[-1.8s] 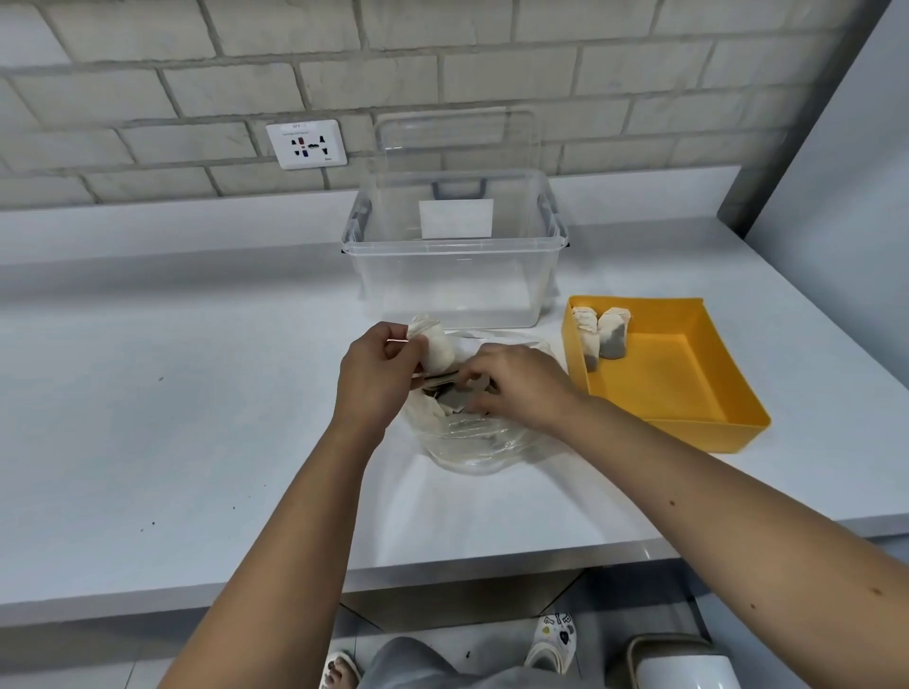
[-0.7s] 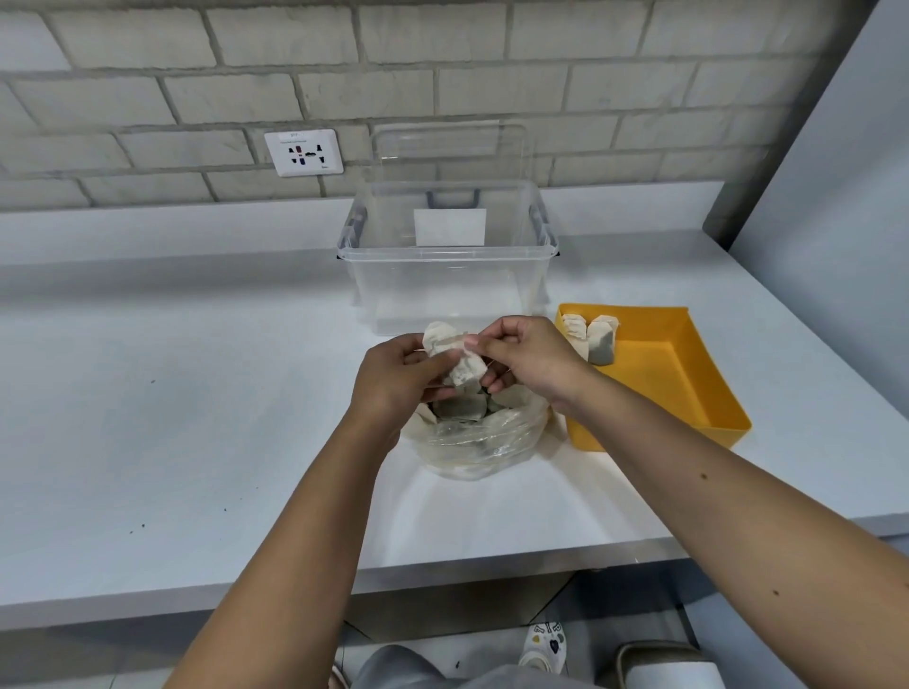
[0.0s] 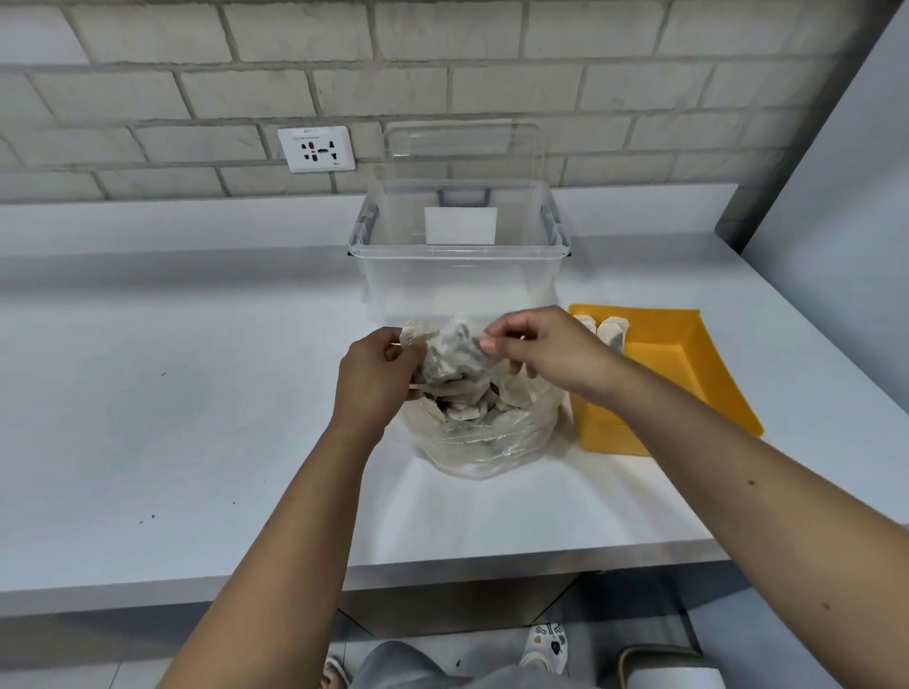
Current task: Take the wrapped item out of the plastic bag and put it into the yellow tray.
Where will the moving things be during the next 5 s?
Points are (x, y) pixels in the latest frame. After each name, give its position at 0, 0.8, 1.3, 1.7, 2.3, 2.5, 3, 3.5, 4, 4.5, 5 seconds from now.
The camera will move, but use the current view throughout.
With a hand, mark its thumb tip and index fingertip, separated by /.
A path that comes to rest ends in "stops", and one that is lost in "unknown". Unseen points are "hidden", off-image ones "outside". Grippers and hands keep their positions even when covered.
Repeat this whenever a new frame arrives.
bunch of white tea bags: (426, 349) (414, 355) (452, 353) (425, 348) (440, 334) (503, 334) (574, 333) (565, 322) (566, 327) (579, 323) (573, 322)
white tea bag: hidden hidden hidden hidden (491, 355) (535, 342) (647, 334) (622, 344) (617, 340) hidden hidden
left hand: (418, 345)/(424, 347) (412, 350)/(417, 349) (441, 347)/(459, 360) (425, 354)/(423, 348) (436, 327)/(428, 325) (501, 333)/(508, 344) (576, 335)/(571, 327) (555, 322)/(554, 309) (558, 328)/(553, 315) (564, 315)/(574, 321) (590, 338)/(587, 330)
right hand: (483, 344)/(481, 347) (461, 388)/(456, 383) (480, 337)/(481, 342) (459, 370)/(458, 379) (498, 349)/(500, 356) (540, 330)/(543, 332) (650, 338)/(649, 336) (621, 346)/(623, 346) (611, 336)/(624, 333) (588, 333)/(596, 328) (606, 315)/(615, 319)

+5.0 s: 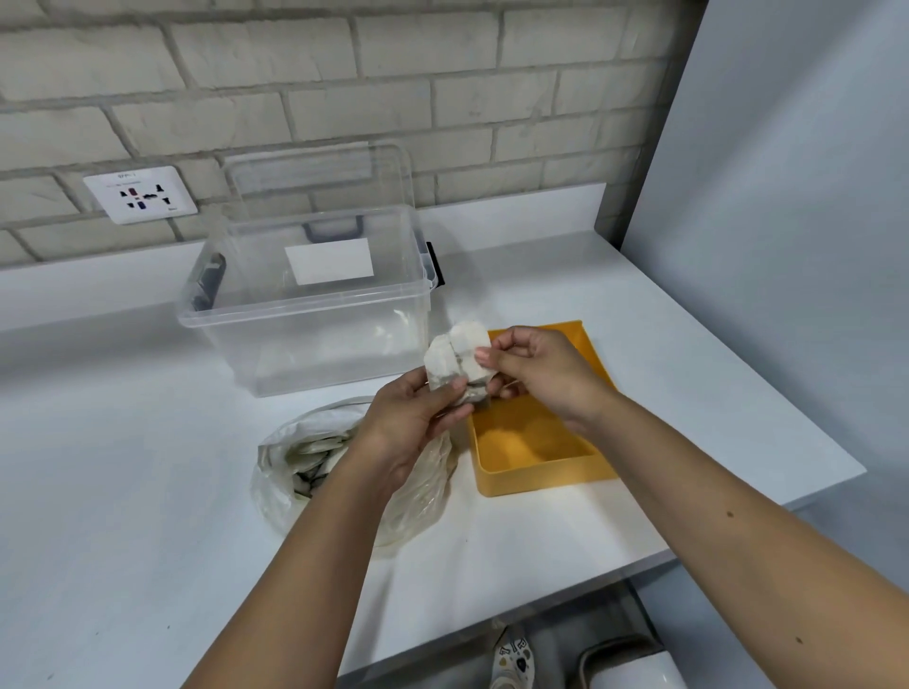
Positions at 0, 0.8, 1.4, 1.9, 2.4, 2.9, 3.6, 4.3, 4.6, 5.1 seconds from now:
bunch of white tea bags: (446, 364) (441, 361) (457, 358) (453, 362) (457, 363) (460, 364) (469, 369) (465, 364) (472, 366) (487, 373)
white tea bag: (472, 349) (533, 361) stops
white tea bag: hidden hidden (481, 368) (562, 364) (564, 359) (562, 360) (564, 355) hidden hidden hidden
left hand: (464, 381)/(465, 369) (445, 374)/(444, 357) (462, 367)/(457, 360) (457, 367)/(450, 357) (460, 367)/(454, 356) (463, 370)/(457, 359) (474, 374)/(470, 366) (461, 360)/(470, 365) (463, 356)/(476, 363) (480, 366)/(479, 364)
right hand: (476, 353)/(486, 356) (545, 369)/(542, 368) (484, 349)/(489, 354) (568, 350)/(570, 350) (566, 334)/(571, 333) (560, 347)/(582, 334) (564, 318)/(573, 311) (571, 336)/(578, 340) (577, 343)/(580, 347) (546, 327)/(550, 320)

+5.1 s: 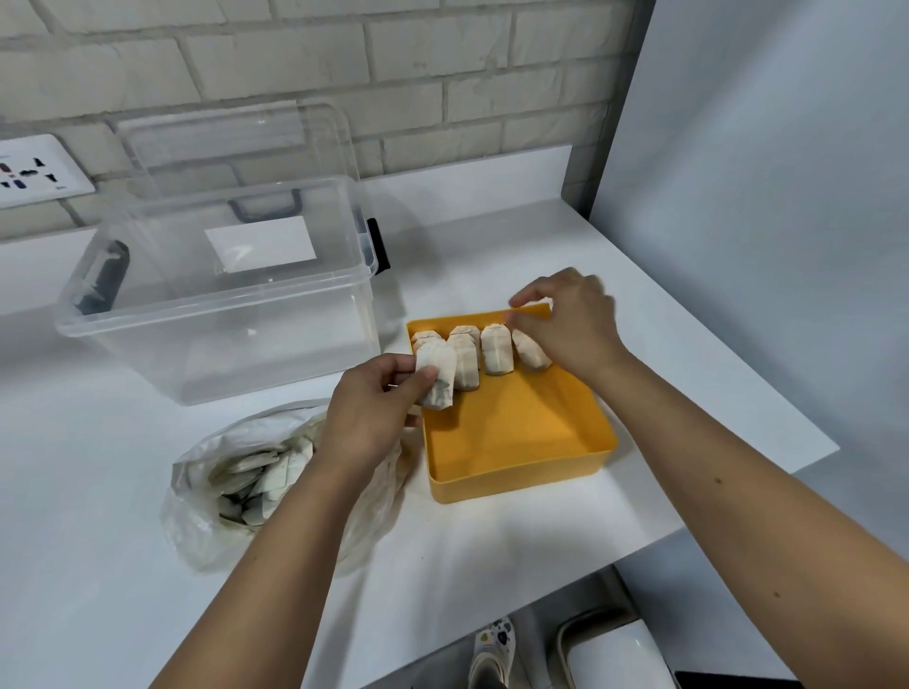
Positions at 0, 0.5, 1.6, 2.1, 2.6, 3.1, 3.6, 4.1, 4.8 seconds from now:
bunch of white tea bags: (436, 372) (508, 333) (493, 359) stops
bunch of white and grey tea bags: hidden hidden hidden hidden (275, 480) (253, 459) (220, 457) (244, 481) (203, 462)
left hand: (430, 363)/(430, 360) (396, 354)/(402, 353) (257, 423)/(260, 417) (241, 482)/(260, 485) (247, 469)/(252, 482) (241, 464)/(247, 467) (197, 476)/(215, 467) (233, 487)/(260, 484) (196, 474)/(203, 475)
right hand: (505, 313)/(510, 305) (517, 317)/(531, 325) (336, 420)/(337, 415) (313, 464)/(308, 463) (300, 469)/(297, 445) (265, 436)/(277, 440) (291, 475)/(283, 469) (282, 450)/(266, 441) (304, 513)/(277, 502)

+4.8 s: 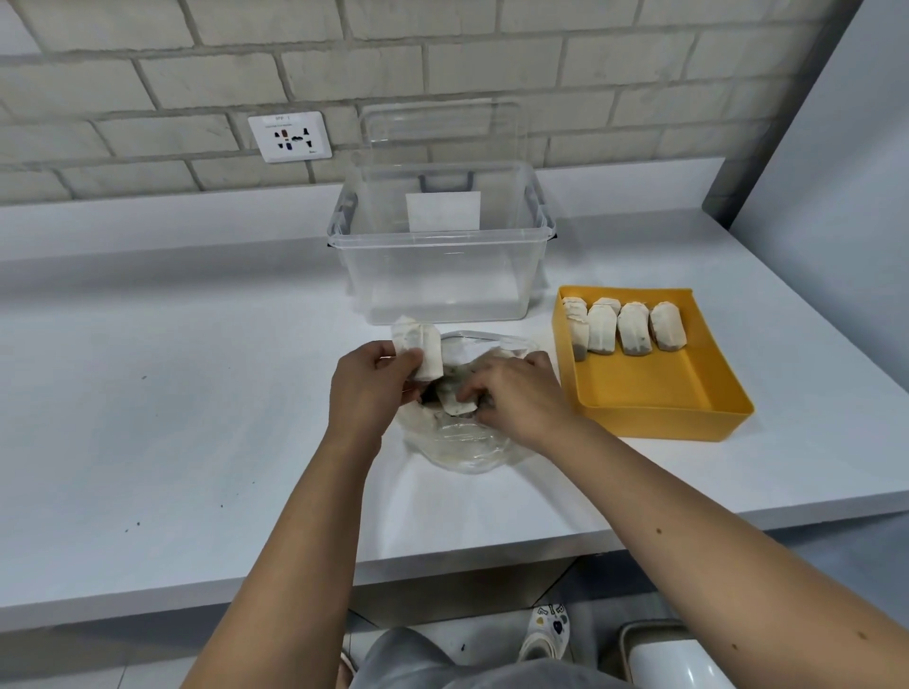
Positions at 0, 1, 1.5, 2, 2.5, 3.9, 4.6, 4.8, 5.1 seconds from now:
bunch of white and grey tea bags: (419, 348) (450, 353) (442, 352) (416, 353) (434, 362) (431, 344) (409, 347) (409, 347) (410, 336)
left hand: (414, 354)/(416, 358) (454, 356)/(465, 366) (425, 342)/(447, 358) (410, 364)/(419, 358) (423, 370)/(434, 366) (428, 355)/(441, 354) (409, 356)/(408, 357) (407, 354)/(406, 356) (407, 340)/(409, 338)
right hand: (474, 408)/(454, 396) (472, 327)/(464, 337) (458, 329)/(456, 335) (455, 395)/(478, 382) (478, 325)/(482, 333) (475, 322)/(483, 322) (470, 401)/(448, 395) (446, 400)/(446, 394) (490, 340)/(493, 346)

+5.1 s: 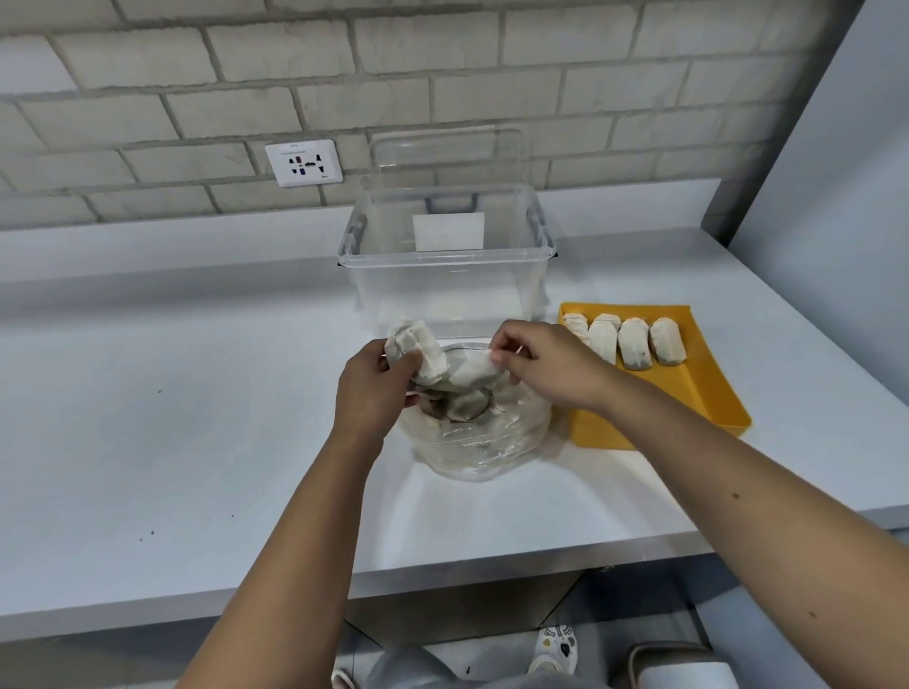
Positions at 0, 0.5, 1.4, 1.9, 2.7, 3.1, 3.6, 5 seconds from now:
bunch of white and grey tea bags: (416, 351) (501, 364) (591, 323) (592, 331) (597, 330) (587, 336) (581, 340) (573, 336)
white tea bag: (473, 368) (525, 357) (672, 340) (672, 344) (680, 333) (685, 325) (685, 325) hidden
white tea bag: hidden hidden hidden hidden (618, 335) (627, 316) (668, 360) (679, 345)
grey tea bag: hidden hidden hidden hidden hidden hidden (597, 343) (644, 310)
left hand: (413, 355)/(415, 353) (515, 369)/(513, 363) (588, 318)/(590, 312) (592, 328)/(590, 321) (600, 339)/(598, 333) (598, 340)/(594, 334) (589, 341)/(584, 333) (582, 338)/(573, 328)
right hand: (492, 354)/(495, 360) (529, 346)/(528, 349) (680, 322)/(681, 321) (676, 323)/(676, 313) (615, 347)/(611, 311) (655, 311)/(653, 306) (678, 344)/(683, 343) (652, 297)/(655, 296)

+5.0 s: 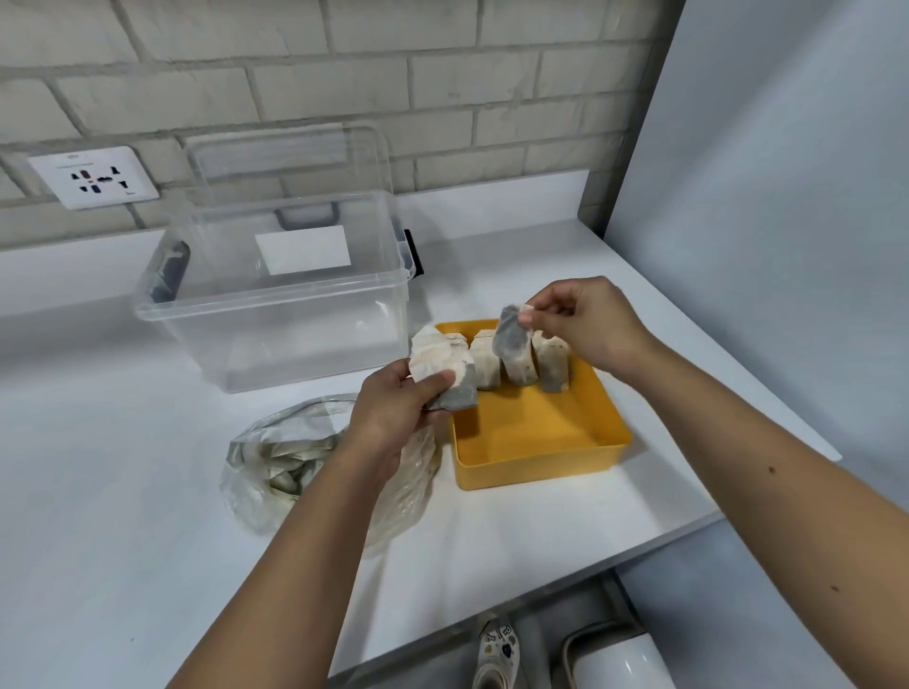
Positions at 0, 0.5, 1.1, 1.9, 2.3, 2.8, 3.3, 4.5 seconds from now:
bunch of white and grey tea bags: (443, 369) (431, 373) (441, 375) (414, 375) (417, 371) (447, 363) (445, 367) (460, 346)
grey tea bag: (511, 334) (524, 368) (525, 371) (525, 371) (525, 371) hidden hidden hidden
white and grey tea bag: hidden hidden (457, 384) (487, 368) stops
white tea bag: hidden hidden hidden hidden hidden hidden (477, 351) (526, 356)
left hand: (452, 372)/(443, 359) (430, 370)/(428, 361) (439, 371)/(438, 364) (404, 369)/(415, 371) (410, 366)/(417, 371) (450, 360)/(447, 367) (449, 364)/(444, 371) (450, 337)/(456, 346)
right hand: (520, 317)/(523, 315) (527, 345)/(530, 352) (472, 337)/(478, 342) (491, 359)/(499, 363) (503, 319)/(511, 315) (460, 355)/(469, 353) (492, 343)/(495, 343) (530, 329)/(521, 319)

